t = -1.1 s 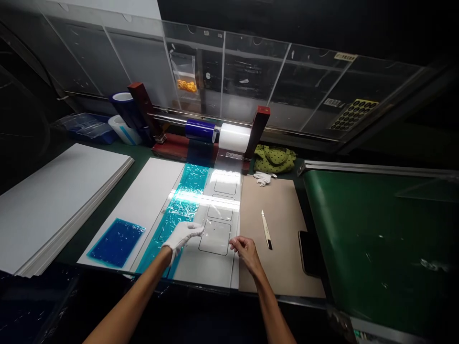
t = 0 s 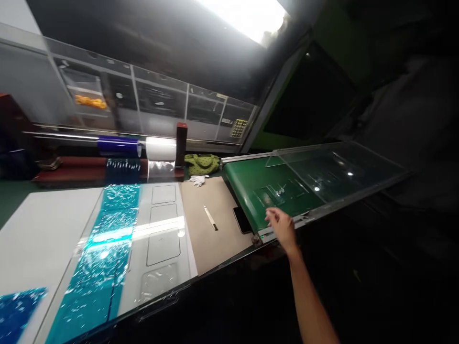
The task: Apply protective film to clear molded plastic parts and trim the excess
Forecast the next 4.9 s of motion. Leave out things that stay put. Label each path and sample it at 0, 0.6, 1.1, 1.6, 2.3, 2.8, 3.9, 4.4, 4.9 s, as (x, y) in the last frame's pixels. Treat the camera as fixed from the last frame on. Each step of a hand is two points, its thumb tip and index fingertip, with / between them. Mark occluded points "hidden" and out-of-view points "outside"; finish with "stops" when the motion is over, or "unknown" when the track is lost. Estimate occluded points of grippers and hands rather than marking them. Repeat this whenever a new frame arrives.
clear molded plastic panel: (270, 198) (241, 187) hidden hidden hidden hidden hidden hidden outside
clear molded plastic panel: (293, 189) (279, 169) hidden hidden hidden hidden hidden outside outside
curly clear plastic sprue: (280, 196) (257, 178) hidden hidden hidden hidden hidden hidden outside
right hand: (268, 213)/(265, 212) (258, 174)/(253, 176) unknown

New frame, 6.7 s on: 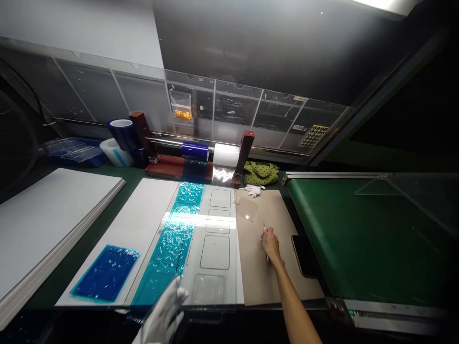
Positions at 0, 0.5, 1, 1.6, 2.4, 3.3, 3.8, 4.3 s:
clear molded plastic panel: (176, 282) outside outside outside outside (213, 254) stops
clear molded plastic panel: (247, 210) (247, 210) (247, 210) (247, 210) (247, 210) (247, 210) (244, 206) (248, 223)
slim utility knife: (266, 243) outside outside outside (270, 271) stops
curly clear plastic sprue: (236, 202) (236, 202) (236, 202) (236, 202) (236, 202) (236, 202) (237, 204) (240, 227)
left hand: (173, 334)/(173, 271) outside unknown
right hand: (265, 231)/(262, 232) outside unknown

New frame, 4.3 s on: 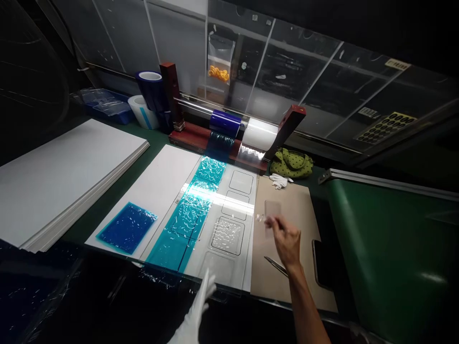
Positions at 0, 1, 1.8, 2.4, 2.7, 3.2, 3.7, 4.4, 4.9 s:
clear molded plastic panel: (273, 218) outside outside (183, 327) (172, 330) (151, 335) outside outside outside
slim utility knife: (278, 267) (278, 267) (278, 267) (278, 267) (278, 267) (272, 264) outside outside outside
curly clear plastic sprue: (262, 219) outside outside hidden hidden hidden hidden hidden hidden
left hand: outside/(211, 270) outside/(182, 338) outside outside/(191, 286) unknown
right hand: (269, 218)/(265, 220) outside (263, 332)/(257, 333) outside (295, 309)/(294, 315) (275, 276)/(267, 267) unknown

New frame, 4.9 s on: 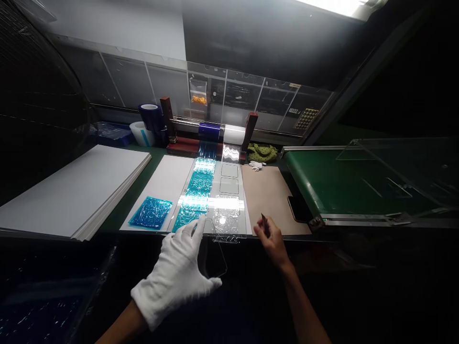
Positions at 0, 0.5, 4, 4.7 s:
clear molded plastic panel: (213, 253) (204, 231) (225, 188) (225, 188)
slim utility knife: (265, 224) (274, 220) stops
left hand: (216, 279)/(201, 215) (215, 239)/(188, 206) (130, 126)/(51, 63) unknown
right hand: (254, 227)/(255, 226) (231, 237)/(240, 207) (235, 7)/(226, 5) unknown

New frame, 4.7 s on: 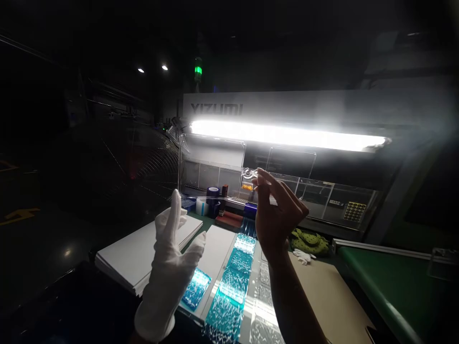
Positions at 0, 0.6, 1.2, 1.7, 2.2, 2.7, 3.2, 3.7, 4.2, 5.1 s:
clear molded plastic panel: (210, 169) (219, 159) (203, 165) (192, 176) (181, 177) (188, 168) (211, 245) (213, 265) (217, 287) (243, 283)
clear molded plastic panel: (290, 177) (289, 184) (249, 192) (230, 210) (226, 208) (253, 177) (258, 244) (265, 271) (259, 292) (290, 288)
left hand: (200, 235)/(175, 196) (199, 225)/(172, 178) (148, 219)/(139, 193) (153, 206)/(148, 176) (137, 214)/(139, 190) (162, 224)/(147, 193) (214, 283)/(207, 216) (212, 295)/(209, 232) (232, 312)/(215, 255) (242, 307)/(246, 255)
right hand: (261, 182)/(256, 170) (269, 185)/(263, 173) (237, 196)/(230, 192) (230, 210)/(222, 209) (223, 206)/(216, 200) (235, 190)/(226, 186) (244, 249)/(239, 253) (271, 312)/(258, 235) (262, 339)/(256, 255) (292, 322)/(282, 254)

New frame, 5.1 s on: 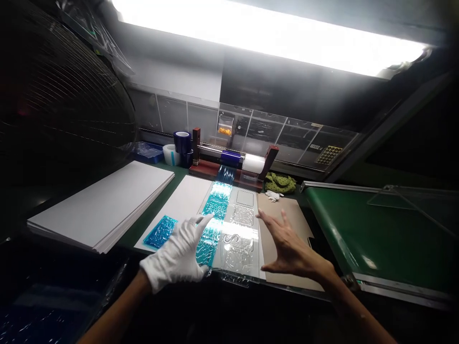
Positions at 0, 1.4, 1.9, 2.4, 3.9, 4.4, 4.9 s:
clear molded plastic panel: (209, 244) (232, 244) (228, 291) (211, 317) (242, 258) (252, 223) (245, 195)
clear molded plastic panel: (261, 243) (271, 220) (271, 220) (271, 220) (271, 220) (271, 220) hidden
slim utility knife: hidden (284, 251) (250, 286) (231, 305) (288, 257) stops
left hand: (209, 263)/(215, 215) (245, 261)/(230, 228) (226, 319)/(232, 246) outside/(223, 262) (215, 235)/(247, 256) (225, 222)/(251, 232) (235, 247)/(244, 248)
right hand: (259, 269)/(257, 212) (286, 252)/(283, 254) (240, 325)/(242, 300) outside/(215, 320) (241, 269)/(249, 227) (244, 234)/(249, 204) (243, 201)/(247, 187)

